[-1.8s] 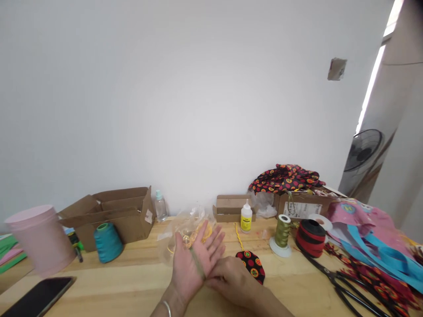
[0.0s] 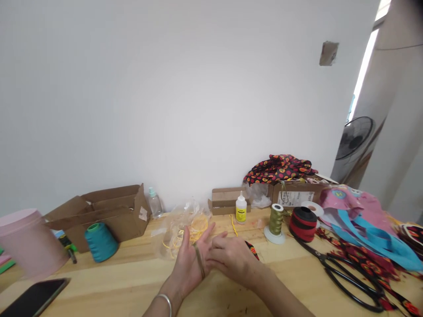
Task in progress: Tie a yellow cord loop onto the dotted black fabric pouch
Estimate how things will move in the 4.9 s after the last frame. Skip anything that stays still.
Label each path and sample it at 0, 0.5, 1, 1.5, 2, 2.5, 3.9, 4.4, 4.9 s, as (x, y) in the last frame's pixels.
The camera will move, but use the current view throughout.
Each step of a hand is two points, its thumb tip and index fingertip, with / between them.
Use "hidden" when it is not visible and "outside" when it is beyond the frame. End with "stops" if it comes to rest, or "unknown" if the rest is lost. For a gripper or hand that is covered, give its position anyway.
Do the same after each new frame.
olive green thread bundle: (200, 261) (206, 281) (199, 266) (192, 253) stops
left hand: (191, 227)/(215, 222) (205, 238)/(242, 276) (198, 232)/(216, 224) (184, 228)/(196, 213) (186, 228)/(197, 213) (186, 228)/(198, 213) (184, 227)/(194, 213) stops
right hand: (208, 261)/(210, 262) (214, 250)/(212, 253) (211, 266)/(209, 271) (206, 263)/(206, 264) (207, 260)/(206, 264) (210, 263)/(209, 266) (207, 263)/(206, 264) (207, 264)/(202, 264) (207, 264)/(202, 263)

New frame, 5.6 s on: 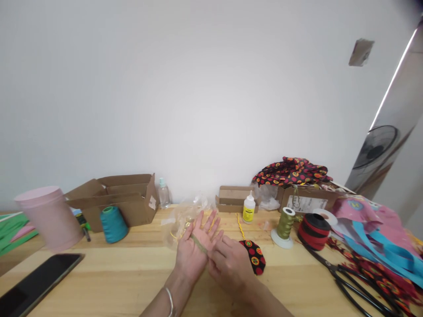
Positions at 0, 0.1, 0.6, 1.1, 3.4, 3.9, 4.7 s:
olive green thread bundle: (200, 246) (200, 246) (201, 247) (200, 246) (201, 249) (220, 283) (182, 238)
left hand: (192, 221)/(203, 209) (192, 222)/(202, 209) (187, 218)/(209, 208) (184, 219)/(207, 207) (190, 218)/(214, 212) (217, 234)/(260, 288) (173, 214)/(184, 198)
right hand: (213, 252)/(212, 260) (213, 252)/(212, 260) (221, 250)/(218, 253) (214, 261)/(213, 262) (212, 265)/(212, 262) (217, 258)/(221, 257) (227, 244)/(227, 251)

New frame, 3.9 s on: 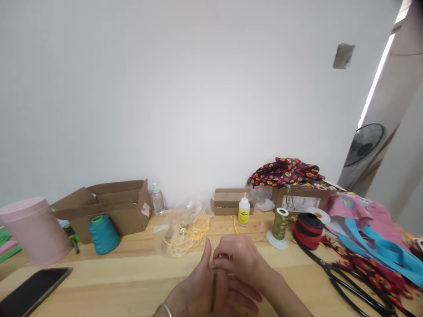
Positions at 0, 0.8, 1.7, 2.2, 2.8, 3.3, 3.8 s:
olive green thread bundle: (213, 291) (175, 245) (176, 246) (176, 243) (185, 250) (203, 269) (201, 248)
olive green thread spool: (280, 226) (280, 226) (280, 226) (280, 226) (280, 226) (262, 231) (268, 229)
left hand: (210, 239)/(254, 294) (165, 220)/(177, 204) (172, 226)/(179, 212) (169, 229)/(174, 215) (178, 224)/(190, 209) (206, 233)/(223, 223) (197, 218)/(211, 205)
right hand: (211, 264)/(215, 263) (222, 249)/(222, 257) (286, 156)/(283, 159) unknown

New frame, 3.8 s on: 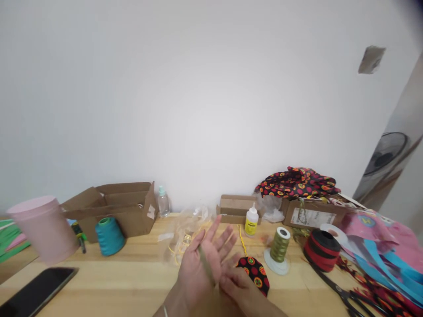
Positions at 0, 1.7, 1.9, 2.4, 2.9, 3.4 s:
olive green thread bundle: (206, 265) (208, 310) (208, 291) (211, 272) (227, 308) (205, 277)
left hand: (203, 230)/(219, 218) (226, 283)/(256, 301) (209, 250)/(231, 241) (205, 236)/(226, 234) (226, 256)/(269, 303) (191, 238)/(224, 231)
right hand: (218, 275)/(211, 293) (240, 256)/(237, 260) unknown

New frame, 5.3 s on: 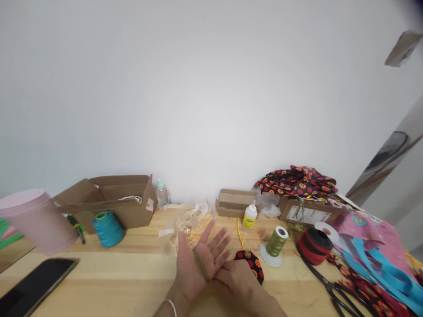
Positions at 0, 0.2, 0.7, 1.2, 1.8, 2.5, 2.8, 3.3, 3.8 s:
olive green thread bundle: (201, 265) (196, 257) (223, 287) (208, 276) (218, 270) (203, 266) (204, 260) (224, 297) (209, 273)
left hand: (181, 232)/(213, 221) (179, 228)/(207, 216) (222, 245)/(253, 265) (196, 236)/(231, 236) (216, 238)/(241, 243) (189, 233)/(219, 227) (198, 229)/(219, 225) (227, 253)/(263, 298) (198, 234)/(226, 228)
right hand: (214, 278)/(213, 282) (214, 286)/(215, 291) (227, 259)/(226, 263) (220, 269)/(221, 274) (218, 270)/(220, 274) (215, 282)/(216, 286) (217, 276)/(218, 281) (227, 259)/(228, 262) (231, 267)/(226, 270)

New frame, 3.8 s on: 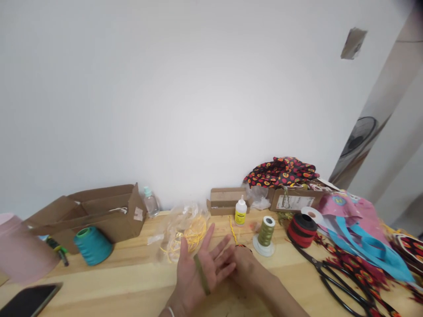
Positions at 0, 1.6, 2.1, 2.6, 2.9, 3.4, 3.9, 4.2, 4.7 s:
olive green thread bundle: (202, 274) (190, 258) (216, 261) (203, 237) (208, 251) (238, 291) (216, 293) (208, 269) (207, 259)
left hand: (187, 237)/(215, 226) (184, 236)/(189, 224) (219, 222)/(233, 208) (185, 208)/(209, 196) (197, 220)/(215, 213) (230, 243)/(271, 272) (244, 280)/(259, 286) (207, 242)/(222, 222) (201, 238)/(207, 215)

